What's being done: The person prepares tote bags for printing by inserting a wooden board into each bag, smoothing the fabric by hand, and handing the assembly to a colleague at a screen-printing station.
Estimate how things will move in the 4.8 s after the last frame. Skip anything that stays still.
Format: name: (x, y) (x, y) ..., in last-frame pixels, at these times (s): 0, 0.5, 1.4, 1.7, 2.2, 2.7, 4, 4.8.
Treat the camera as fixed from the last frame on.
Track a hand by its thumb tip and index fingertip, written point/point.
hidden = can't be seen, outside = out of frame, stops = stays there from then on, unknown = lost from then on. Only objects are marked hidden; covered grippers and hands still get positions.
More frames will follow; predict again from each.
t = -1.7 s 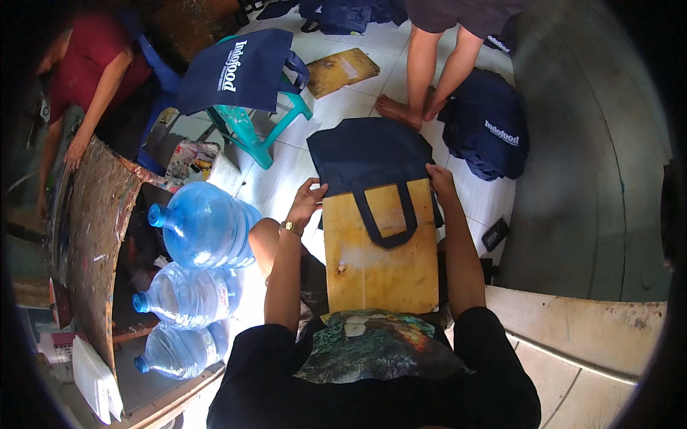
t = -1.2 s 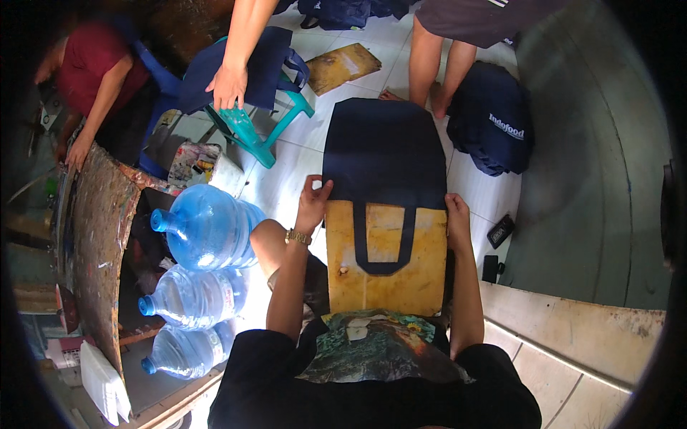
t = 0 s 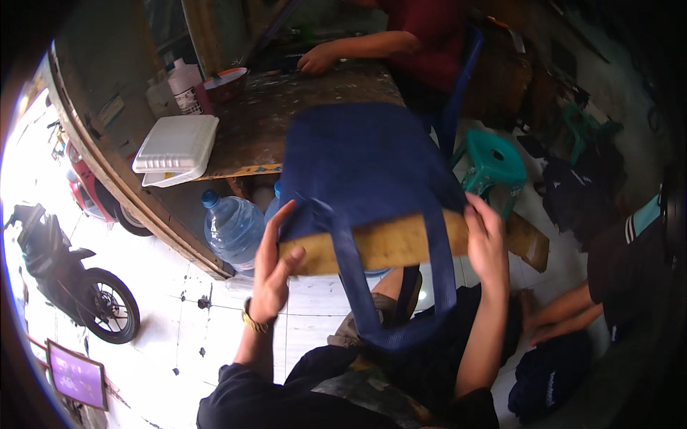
yellow wooden board: (367, 198) (330, 143) (326, 74) stops
stained brown wooden board: hidden hidden (411, 200) (509, 284) (527, 294) (529, 283) outside outside
navy tote bag: (365, 166) (326, 125) (324, 67) stops
navy tote bag: hidden hidden (403, 167) (508, 262) (527, 269) (528, 193) (503, 169) (503, 169)
left hand: (297, 246)/(288, 201) (305, 196)/(294, 167) (340, 268)/(375, 274) (442, 242)/(465, 253) (482, 258)/(493, 263) (494, 140)/(504, 150) (448, 358)/(453, 350) (426, 386)/(442, 381)
right hand: (473, 206)/(468, 195) (397, 154)/(398, 140) (460, 269)/(460, 253) (506, 372)/(520, 357) (471, 369)/(477, 353) (497, 358)/(493, 349) outside outside

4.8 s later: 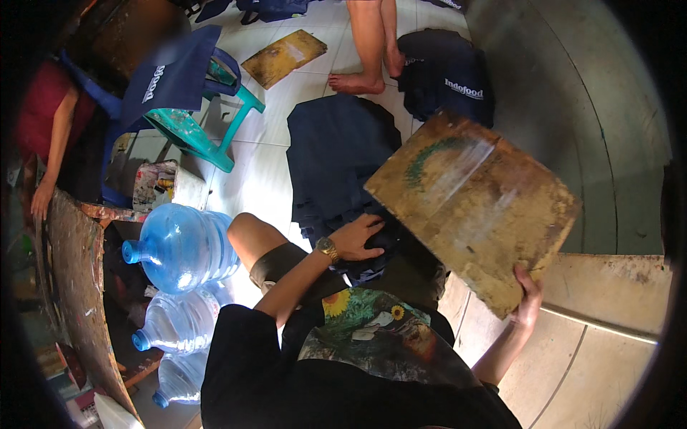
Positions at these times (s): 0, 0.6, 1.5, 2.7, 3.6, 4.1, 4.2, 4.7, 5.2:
yellow wooden board: (46, 285) (46, 285) (46, 285) (46, 285) (46, 285) (105, 166) (100, 170) (156, 174) (285, 137)
stained brown wooden board: (472, 209) (423, 264) (398, 238) (351, 238) (224, 188) (136, 300) (139, 315) (148, 305) (123, 309)
navy tote bag: (41, 291) (41, 291) (41, 291) (41, 291) (41, 291) (97, 207) (116, 188) (141, 186) (319, 92)
navy tote bag: (341, 161) (349, 153) (344, 155) (326, 154) (153, 242) (88, 359) (92, 366) (97, 338) (100, 295)
left hand: (378, 242)/(381, 221) (358, 189)/(347, 187) (321, 205)/(313, 210) (284, 200)/(280, 194) (278, 336)/(244, 316) (224, 410)/(187, 404) (227, 417)/(191, 410) (176, 412)/(155, 399) (130, 398)/(123, 394)
right hand: (520, 275)/(525, 255) (488, 295)/(484, 278) (450, 263)/(447, 251) (382, 156)/(378, 160) (334, 167)/(319, 151) (101, 155)/(117, 160) (102, 165)/(116, 164) (356, 89)/(347, 93) (513, 141)/(505, 139)

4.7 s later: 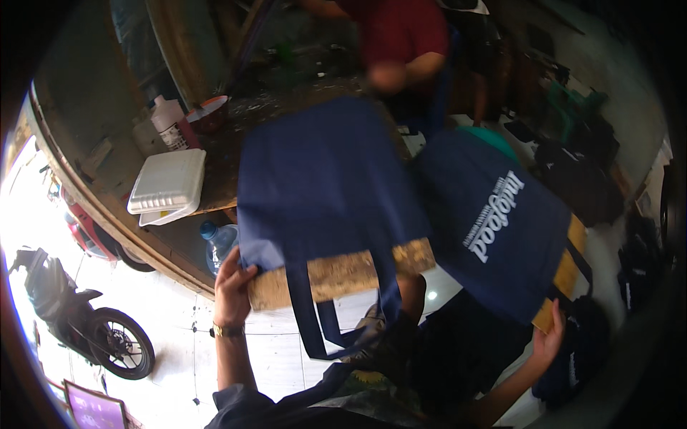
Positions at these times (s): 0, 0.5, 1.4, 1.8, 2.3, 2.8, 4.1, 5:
yellow wooden board: (510, 236) (573, 315) (549, 348) (545, 366) (551, 410) (475, 410) (498, 376) (470, 349)
stained brown wooden board: (333, 220) (303, 188) (323, 157) (323, 157) hidden hidden hidden hidden
navy tote bag: (488, 220) (568, 298) (539, 262) (484, 141) (488, 149) (488, 149) (488, 149) hidden
navy tote bag: (327, 182) (311, 161) (399, 117) (399, 117) hidden hidden hidden hidden
navy tote bag: hidden hidden hidden (489, 318) (489, 318) (500, 314) (490, 300) (489, 291)
left hand: (252, 270)/(252, 242) (223, 202)/(218, 190) (496, 187)/(497, 187) (447, 130)/(437, 141) (459, 356)/(468, 351) (503, 328)/(498, 328) (461, 309)/(453, 311) (466, 288)/(456, 284)
right hand: (559, 305)/(552, 301) (576, 399)/(572, 398) (525, 421)/(525, 420) outside outside outside (486, 427)/(483, 423) (481, 419)/(481, 412)

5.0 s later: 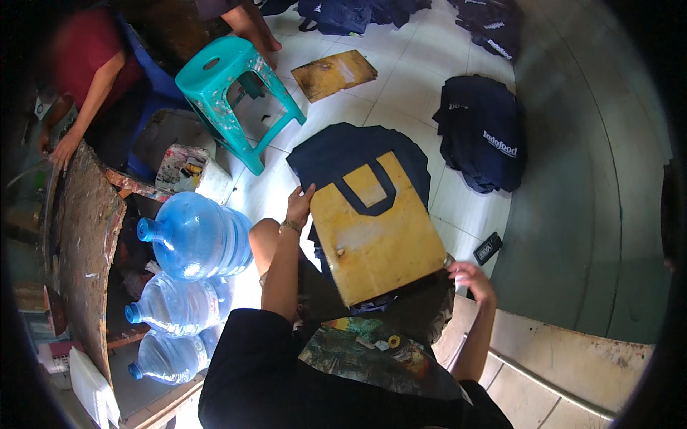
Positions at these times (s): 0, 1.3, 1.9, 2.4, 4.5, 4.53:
yellow wooden board: (376, 227) (358, 222) (134, 246) (110, 260) (79, 232) (79, 232)
navy tote bag: (349, 159) (357, 207) (111, 233) (94, 253) (68, 229) (68, 229)
left hand: (316, 185)/(309, 187) (302, 311)/(306, 303) (139, 357)/(119, 340) (136, 353)/(108, 343) (244, 72)/(262, 68) (234, 63)/(251, 58)
right hand: (453, 272)/(448, 265) (426, 292)/(425, 286) (169, 193)/(157, 187) (115, 230)/(116, 219) (446, 226)/(448, 205) (445, 220)/(446, 199)

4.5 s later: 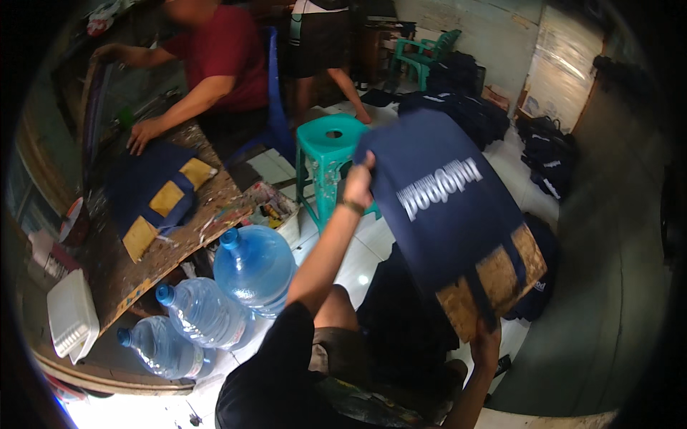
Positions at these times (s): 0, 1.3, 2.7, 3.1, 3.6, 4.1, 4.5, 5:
stained brown wooden board: (467, 241) (516, 370) (429, 351) (430, 346) (442, 336) (403, 330) (390, 346) (404, 326)
navy tote bag: (440, 198) (336, 135) hidden hidden hidden hidden hidden hidden
navy tote bag: hidden (421, 288) (424, 278) (419, 275) (423, 269) (418, 264) (423, 271) (417, 313)
left hand: (364, 147)/(374, 149) (406, 339)/(406, 335) (389, 297)/(381, 302) (387, 297)/(382, 300) (388, 287)/(387, 286) (374, 278)/(372, 277) (366, 286)/(364, 284) (335, 360)/(336, 355)
right hand: (481, 321)/(484, 307) outside/(537, 427) (456, 384)/(457, 377) (464, 380)/(462, 376) (457, 371)/(458, 364) (428, 376)/(421, 386) (454, 294)/(453, 299) (441, 385)/(438, 384)

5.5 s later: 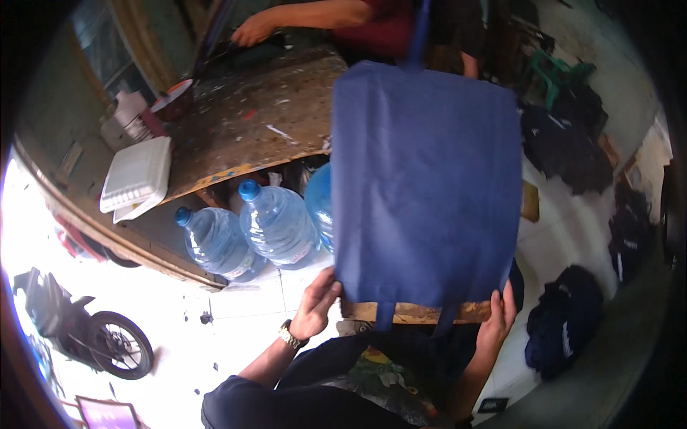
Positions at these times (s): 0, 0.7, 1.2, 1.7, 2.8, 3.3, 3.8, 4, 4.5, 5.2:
yellow wooden board: hidden (213, 36) (311, 121) (513, 267) (551, 371) (503, 424) (460, 368) (458, 361) (472, 366) (446, 338)
stained brown wooden board: (424, 204) (276, 146) (263, 160) (263, 160) (263, 160) hidden hidden hidden hidden hidden
navy tote bag: hidden (233, 59) (286, 95) (509, 235) (474, 123) hidden hidden hidden hidden hidden
navy tote bag: (425, 188) (248, 127) (215, 150) (215, 150) (215, 150) hidden hidden hidden hidden hidden
navy tote bag: hidden hidden hidden hidden (487, 290) (486, 297) (495, 286) (494, 285) (487, 284) (486, 276)
left hand: (334, 285)/(334, 266) (197, 192)/(196, 186) (291, 265)/(297, 255) (452, 186)/(465, 190) (450, 356)/(465, 347) (464, 341)/(461, 331) (496, 311)/(487, 307) (481, 304)/(477, 300) (450, 287)/(445, 286) (450, 269)/(447, 273)
right hand: (496, 295)/(500, 277) (251, 43)/(280, 80) (347, 160)/(342, 161) (487, 369)/(499, 356) outside outside (463, 426)/(463, 425) (459, 411)/(459, 411) (463, 408)/(465, 400) (489, 378)/(483, 377)

